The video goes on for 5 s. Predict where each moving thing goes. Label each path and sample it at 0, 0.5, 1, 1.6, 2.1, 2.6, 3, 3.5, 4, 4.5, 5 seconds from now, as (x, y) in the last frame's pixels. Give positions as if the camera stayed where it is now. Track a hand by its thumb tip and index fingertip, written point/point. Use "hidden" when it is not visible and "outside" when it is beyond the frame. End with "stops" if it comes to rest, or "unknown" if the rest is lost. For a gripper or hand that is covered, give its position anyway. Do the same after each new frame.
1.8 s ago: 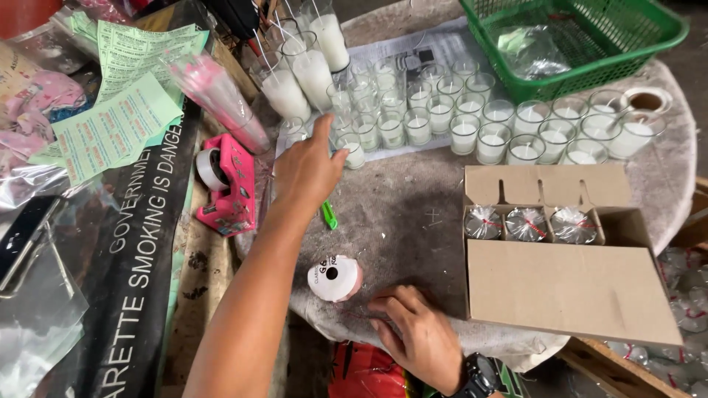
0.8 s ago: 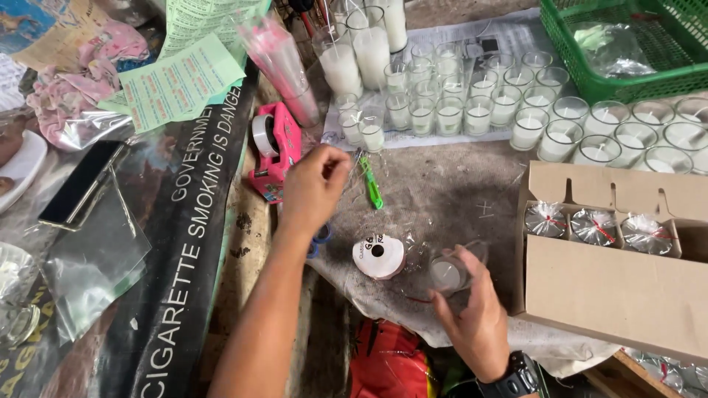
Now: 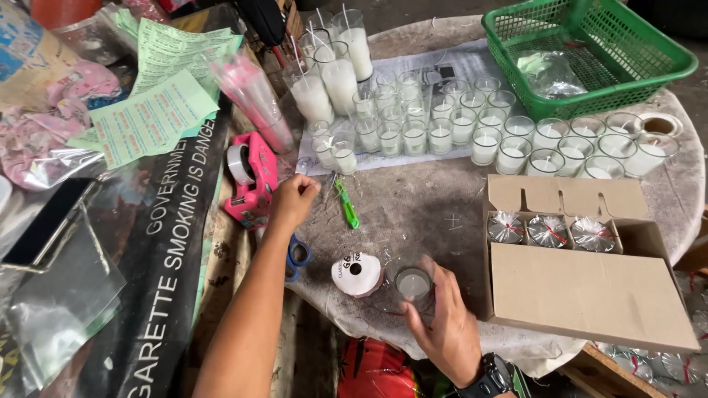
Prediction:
thin pale string: (317, 188) hidden hidden (390, 384) hidden hidden hidden (409, 312) (386, 317) (400, 321) (399, 320)
left hand: (317, 186)/(315, 193) (323, 189)/(321, 195) (321, 225)/(321, 234) (336, 378)/(331, 376) outside (385, 303)/(382, 259) (396, 300)/(399, 268) (407, 297)/(406, 275) (404, 308)/(399, 268) (410, 308)/(400, 266) (412, 311)/(405, 269)
right hand: (403, 303)/(427, 259) (405, 304)/(426, 261) (408, 311)/(440, 262) (453, 397)/(446, 395) (418, 374)/(423, 370) (405, 313)/(422, 265) (407, 301)/(408, 265) (413, 292)/(408, 280) (433, 312)/(435, 278) (420, 302)/(419, 260) (412, 301)/(417, 265)

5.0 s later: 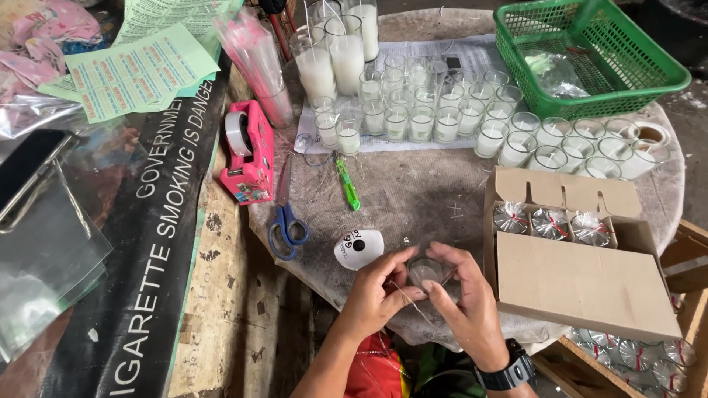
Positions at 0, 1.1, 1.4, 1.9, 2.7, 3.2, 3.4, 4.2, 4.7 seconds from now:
small glass candle in clear plastic wrap: (428, 275) (426, 279) (426, 286) (417, 285) (414, 287) (414, 289) (415, 288) (415, 339) (418, 334)
thin pale string: (410, 301) (409, 297) (406, 295) (406, 293) (400, 285) (401, 290) (401, 293) (410, 320) (407, 306)
left hand: (424, 292)/(418, 251) (423, 273)/(422, 274) (423, 277)/(419, 282) (412, 281)/(410, 275) (406, 279)/(401, 281) (411, 278)/(404, 279) (409, 281)/(412, 282) (403, 304)/(395, 316) (387, 280)/(376, 290)
right hand: (427, 282)/(433, 247) (444, 286)/(437, 254) (432, 293)/(433, 254) (429, 283)/(422, 273) (419, 288)/(412, 266) (419, 289)/(413, 268) (415, 291)/(414, 274) (417, 338)/(415, 330) (421, 333)/(414, 321)

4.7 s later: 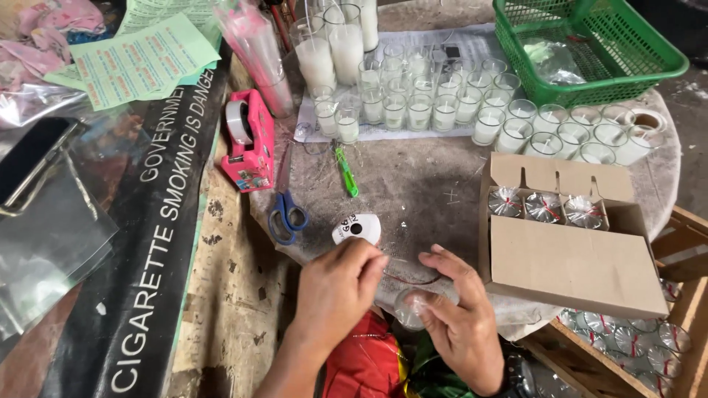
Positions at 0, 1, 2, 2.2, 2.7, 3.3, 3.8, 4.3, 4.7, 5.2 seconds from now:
small glass candle in clear plastic wrap: (412, 308) (419, 286) (457, 237) (435, 255) (406, 268) (397, 262) (394, 259) (398, 263) (403, 267) (405, 267)
thin pale string: (400, 281) hidden hidden hidden (389, 266) hidden hidden (398, 233) (399, 261) (400, 299)
left hand: (381, 257)/(370, 266) (433, 330)/(439, 344) (451, 301)/(456, 283) (450, 311)/(455, 316) (374, 274)/(388, 286) (362, 267)/(364, 288) (399, 304)/(401, 305) (365, 258)/(368, 247) (397, 258)/(397, 257) (405, 262)/(403, 265)
right hand: (414, 306)/(407, 296) (462, 279)/(450, 287) (502, 248)/(498, 250) (477, 253)/(471, 251) (417, 253)/(407, 244) (405, 250)/(402, 253) (413, 259)/(414, 243) (404, 256)/(400, 261) (406, 257)/(402, 260) (409, 259)/(407, 261)

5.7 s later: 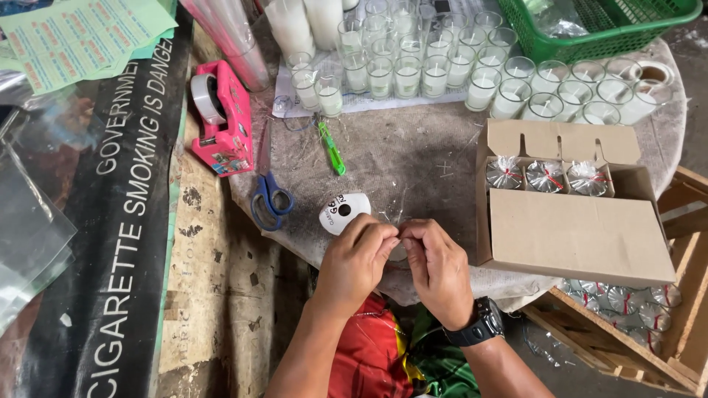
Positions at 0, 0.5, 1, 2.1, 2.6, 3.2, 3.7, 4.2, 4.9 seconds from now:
small glass candle in clear plastic wrap: (396, 248) (401, 248) (395, 243) (398, 243) (398, 243) (401, 250) (396, 240) (410, 256) (409, 255)
thin pale string: (396, 221) (395, 221) (391, 220) (409, 251) (429, 252) (401, 195) (402, 200) (398, 218) (406, 238)
left hand: (397, 235)/(393, 236) (391, 234)/(390, 246) (384, 230)/(382, 241) (410, 190)/(398, 189) (390, 220)/(381, 237) (398, 230)/(398, 233) (405, 223)/(396, 234) (399, 254)/(393, 256) (401, 244)/(394, 248)
right hand: (407, 236)/(402, 240) (399, 255)/(403, 241) (411, 263)/(409, 268) (415, 292)/(416, 291) (460, 266)/(451, 246) (424, 245)/(405, 237) (399, 263)/(394, 261) (409, 235)/(406, 231) (419, 241)/(418, 237)

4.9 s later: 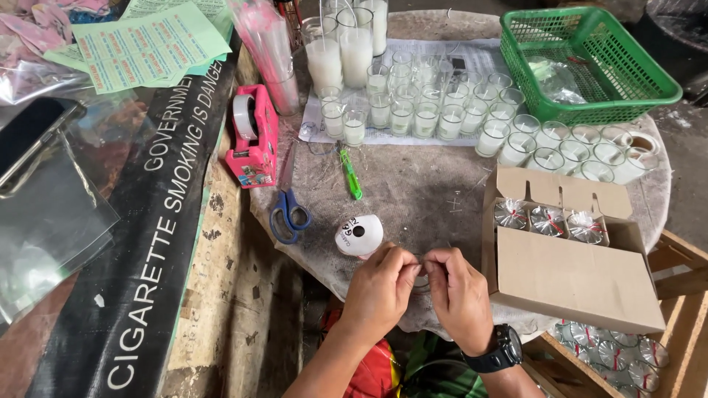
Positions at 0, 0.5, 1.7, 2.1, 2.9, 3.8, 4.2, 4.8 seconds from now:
small glass candle in clear plastic wrap: (421, 279) (420, 277) (417, 272) (417, 272) (417, 272) (411, 263) stops
blue-handled scissors: (288, 205) (288, 205) (288, 205) (299, 199) (301, 222) (325, 311) (362, 334) (389, 336)
left hand: (417, 265)/(410, 270) (414, 263)/(410, 267) (314, 224)/(304, 216) (314, 234)/(305, 234) (293, 249)/(290, 222) (334, 341)/(339, 316) (361, 386)/(369, 358) (380, 382)/(393, 358)
right hand: (432, 265)/(432, 262) (429, 276)/(427, 274) (431, 317)/(432, 314) (429, 335)/(440, 337) (439, 338)/(435, 306) (419, 282)/(428, 253) (402, 284)/(431, 245) (444, 283)/(443, 281)

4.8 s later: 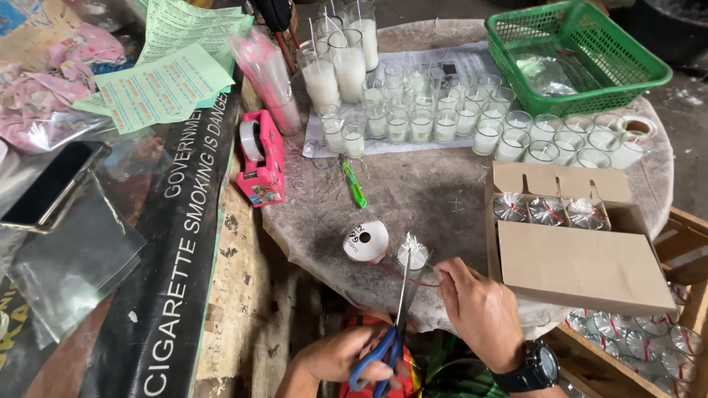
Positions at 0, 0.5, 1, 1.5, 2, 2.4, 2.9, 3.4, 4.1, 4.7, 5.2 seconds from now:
blue-handled scissors: (396, 329) (409, 314) (339, 262) (312, 221) (310, 253) stops
thin red ribbon: (431, 284) (441, 286) (424, 282) (422, 282) (420, 282) (413, 281) (417, 267) (395, 214) (416, 250) (406, 247) (413, 245)
left hand: (389, 371)/(401, 351) (406, 348)/(416, 332) (352, 290)/(342, 264) (318, 250)/(320, 258) (393, 286)/(398, 275) (400, 284)/(399, 269) (418, 273)/(419, 256) (386, 222)/(382, 221) (417, 260)/(411, 253) (405, 265)/(406, 264) (410, 245)/(408, 250)
right hand: (444, 276)/(444, 274) (458, 293)/(453, 287) (428, 287)/(444, 237) (412, 261)/(410, 254) (434, 279)/(441, 250) (429, 291)/(427, 286) (428, 277)/(422, 270) (414, 216)/(413, 215) (429, 255)/(433, 256) (426, 250)/(403, 232) (430, 250)/(424, 242)

